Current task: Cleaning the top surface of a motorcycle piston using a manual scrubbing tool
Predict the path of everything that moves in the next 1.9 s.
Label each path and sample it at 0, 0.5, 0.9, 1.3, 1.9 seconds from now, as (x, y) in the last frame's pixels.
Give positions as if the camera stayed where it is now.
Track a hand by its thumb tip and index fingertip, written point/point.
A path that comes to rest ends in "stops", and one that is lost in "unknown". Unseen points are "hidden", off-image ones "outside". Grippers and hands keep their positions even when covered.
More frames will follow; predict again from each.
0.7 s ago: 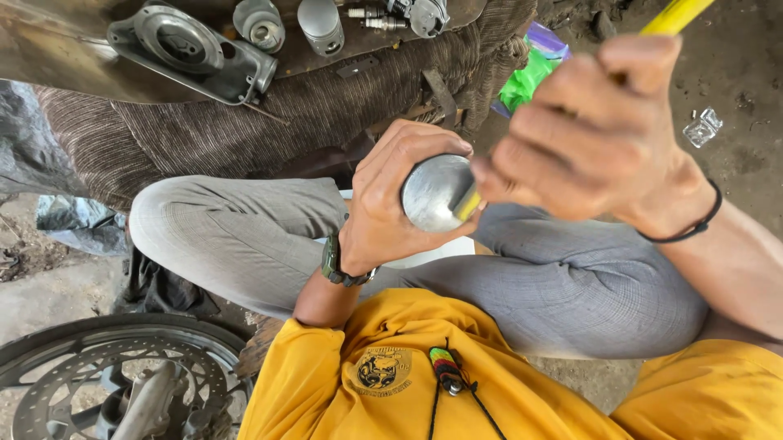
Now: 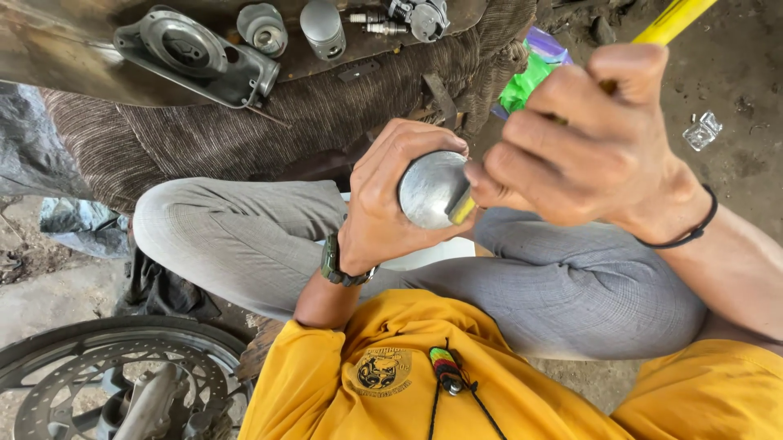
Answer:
yellow flat scraping tool: (584, 105) (574, 117) (581, 97) (559, 126) (569, 117)
right hand: (465, 143)/(524, 175) (457, 160)/(518, 185) (461, 145)/(526, 169) (449, 168)/(509, 189) (456, 153)/(509, 177)

